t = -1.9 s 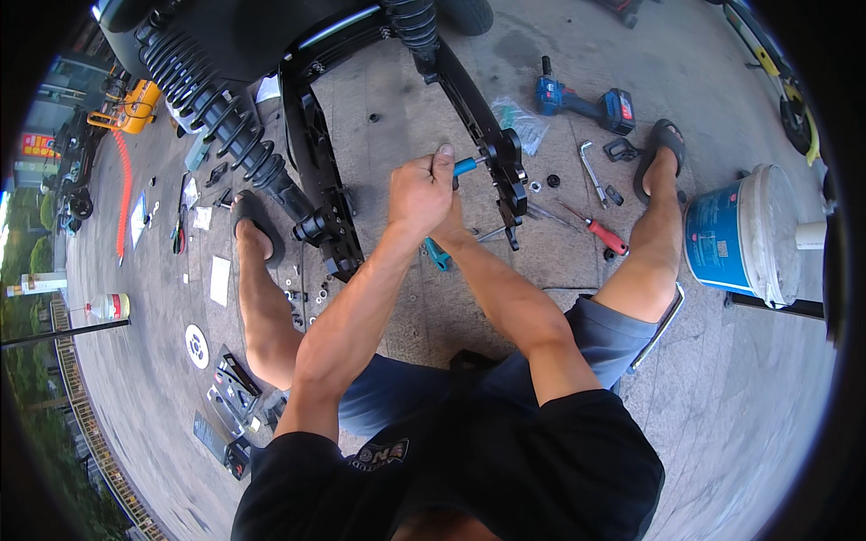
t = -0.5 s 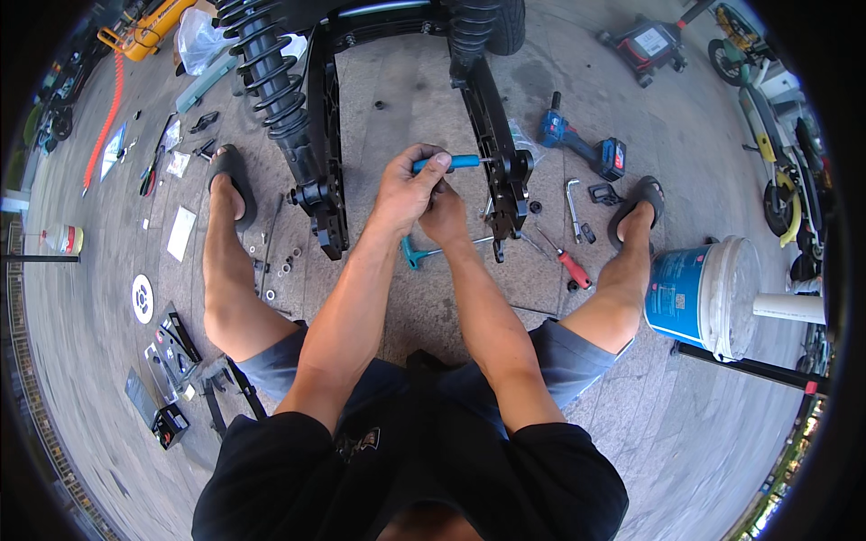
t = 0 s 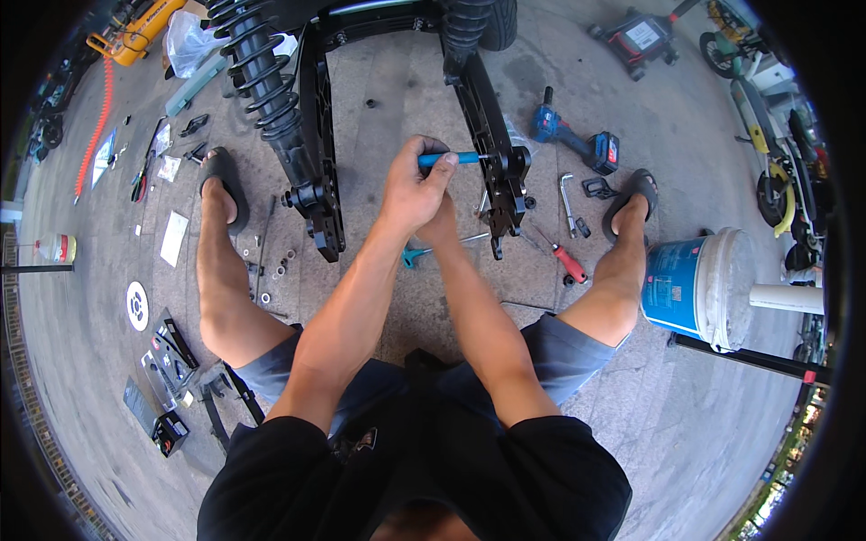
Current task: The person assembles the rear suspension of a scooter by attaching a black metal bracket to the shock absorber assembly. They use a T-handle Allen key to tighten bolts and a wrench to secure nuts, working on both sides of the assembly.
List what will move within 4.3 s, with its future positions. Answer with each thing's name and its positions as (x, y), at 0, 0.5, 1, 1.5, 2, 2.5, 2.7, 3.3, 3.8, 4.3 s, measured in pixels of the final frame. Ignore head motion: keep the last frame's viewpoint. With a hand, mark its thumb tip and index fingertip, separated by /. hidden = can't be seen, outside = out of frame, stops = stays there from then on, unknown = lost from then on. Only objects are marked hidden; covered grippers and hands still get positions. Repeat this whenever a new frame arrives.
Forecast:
blue T-handle Allen key: (452, 160) (438, 160) (415, 150) (418, 152) (425, 154) stops
left hand: (452, 161)/(446, 158) (449, 173)/(425, 134) (386, 145)/(390, 120) (372, 137)/(407, 126) (418, 126)/(417, 164) (398, 154)/(411, 127) (434, 174)/(385, 140) (410, 156)/(427, 176) (409, 146)/(435, 181) (412, 141)/(436, 177)
right hand: (408, 190)/(414, 180) (425, 87)/(451, 82) (382, 41)/(411, 48) (417, 23)/(389, 57) (409, 322)/(410, 298) (452, 316)/(446, 285) (466, 305)/(459, 272) (481, 308)/(478, 276) (492, 307)/(485, 269) (419, 236)/(431, 213)

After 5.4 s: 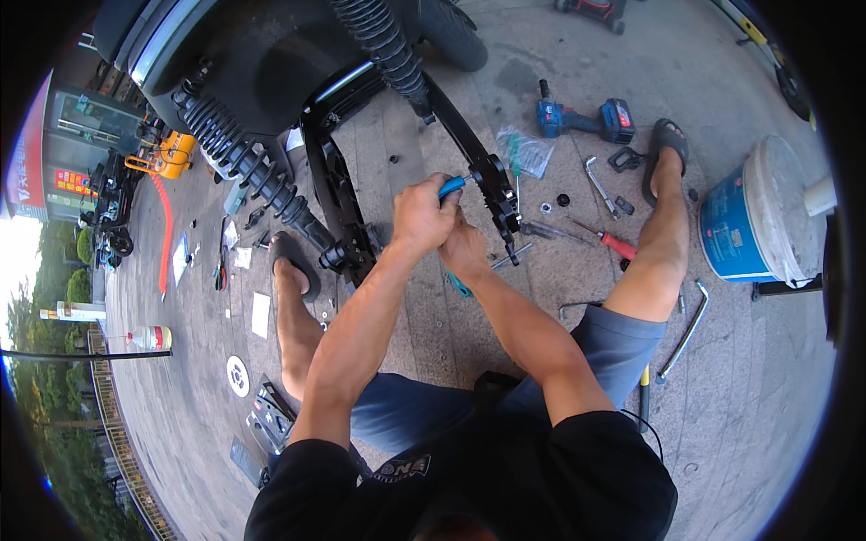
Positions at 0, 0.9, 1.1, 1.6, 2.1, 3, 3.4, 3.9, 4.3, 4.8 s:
blue T-handle Allen key: (449, 188) (463, 186) (465, 187) (464, 184) (470, 196) (476, 197) (482, 195) (483, 195) (461, 193) (463, 191)
left hand: (456, 195)/(450, 186) (465, 193)/(453, 185) (466, 191)/(454, 183) (459, 192)/(451, 182) (474, 206)/(471, 191) (482, 203)/(477, 197) (481, 204)/(475, 199) (479, 206)/(470, 198) (470, 201)/(466, 192) (474, 195)/(470, 192)
right hand: (445, 230)/(449, 214) (431, 226)/(439, 213) (429, 226)/(437, 213) (433, 234)/(438, 219) (467, 253)/(467, 234) (483, 281)/(489, 260) (476, 266)/(486, 253) (468, 263)/(474, 254) (475, 268)/(478, 256) (477, 270)/(482, 259)

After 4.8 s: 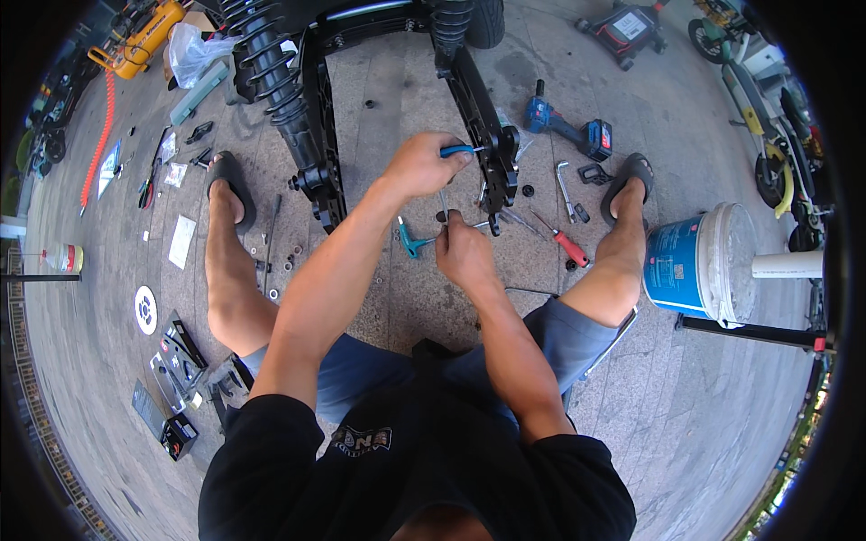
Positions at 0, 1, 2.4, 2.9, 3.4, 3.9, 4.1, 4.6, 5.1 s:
blue T-handle Allen key: (452, 151) (453, 151) (453, 139) (456, 141) (414, 164) (413, 279) (390, 285) (387, 292) (387, 292)
left hand: (467, 159)/(460, 155) (464, 158)/(458, 150) (464, 146)/(457, 139) (467, 149)/(458, 141) (430, 174)/(422, 167) (413, 286)/(410, 278) (394, 269)/(389, 260) (354, 208)/(326, 184) (352, 212)/(323, 187)
right hand: (441, 233)/(448, 223) (440, 236)/(449, 225) (441, 231)/(447, 204) (432, 219)/(443, 204) (503, 227)/(547, 199) (489, 180)/(515, 166) (487, 182)/(509, 169) (487, 190)/(511, 174) (485, 191)/(499, 180)

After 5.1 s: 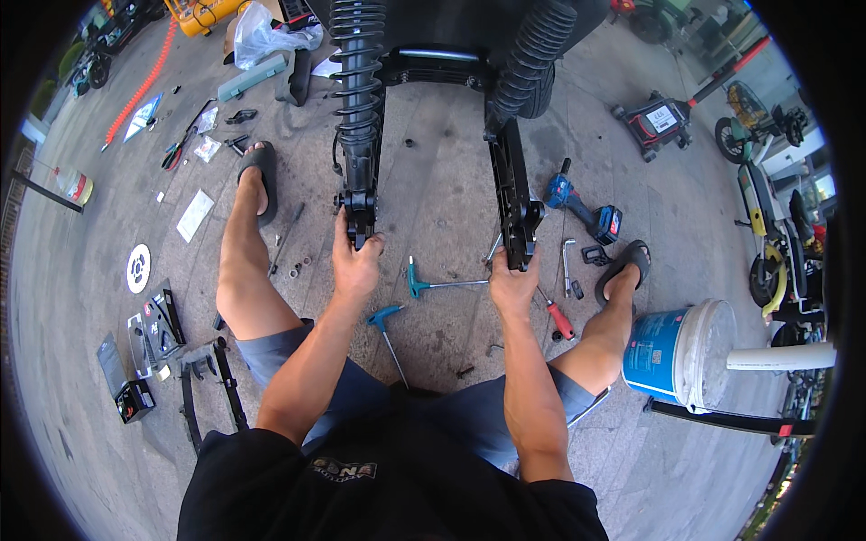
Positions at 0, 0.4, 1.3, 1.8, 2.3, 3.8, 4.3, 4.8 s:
black coil-spring shock absorber: (529, 60) (529, 60) (529, 60) (534, 76) (561, 110) (539, 142) (530, 140) (524, 131)
left hand: (375, 240)/(354, 209) (339, 172)/(364, 182) (350, 178)/(365, 178) (410, 224)/(408, 194) (513, 218)/(515, 189) (521, 217)/(512, 193) (514, 209)/(504, 189) (507, 208)/(499, 184)
right hand: (498, 252)/(511, 244) (536, 199)/(508, 208) (527, 169)/(518, 173) (491, 141)/(502, 139) (527, 167)/(530, 165) (503, 258)/(501, 252) (474, 272)/(474, 266) (584, 291)/(584, 288)

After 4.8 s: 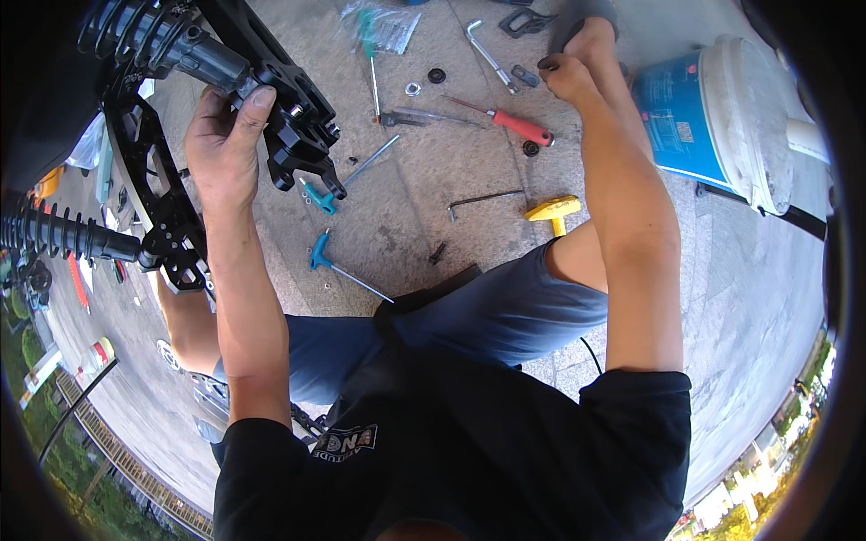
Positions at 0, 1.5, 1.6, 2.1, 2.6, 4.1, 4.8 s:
black coil-spring shock absorber: (162, 38) (256, 50) (256, 50) (126, 28) (144, 27) outside (96, 55)
black bolt: (438, 252) (420, 251) (421, 225) (301, 52) (291, 56) (310, 54) (283, 6)
left hand: (266, 95)/(249, 74) (318, 197)/(318, 183) (284, 179)/(287, 157) (269, 103)/(250, 79) (275, 102)/(258, 79) (308, 86)/(284, 65) (204, 102)/(208, 79)
right hand: (541, 72)/(540, 68) (437, 258)/(435, 253) (429, 219)/(423, 211) (332, 37)/(317, 30) (319, 44)/(311, 41) (338, 31)/(338, 35) (304, 19)/(292, 13)

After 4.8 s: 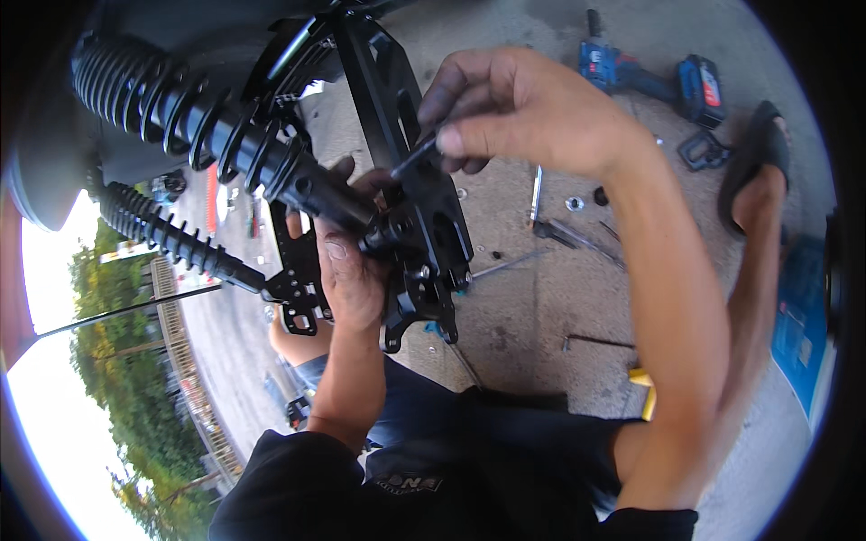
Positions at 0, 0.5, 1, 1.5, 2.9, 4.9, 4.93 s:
black coil-spring shock absorber: (210, 138) (200, 132) (204, 132) (201, 139) (362, 22) (371, 122) (366, 115)
black bolt: (417, 156) (445, 204) (424, 213) (405, 233) (503, 171) (459, 183) (459, 183)
left hand: (331, 234)/(349, 169) (325, 247)/(346, 199) (335, 248)/(355, 204) (337, 253)/(354, 211) (436, 243)/(424, 172) (419, 233)/(414, 173) (418, 232)/(415, 174)
right hand: (451, 154)/(441, 132) (466, 208)/(457, 177) (447, 221)/(443, 192) (427, 254)/(424, 220) (480, 167)/(509, 190) (547, 140)/(568, 147) (571, 125)/(594, 128)

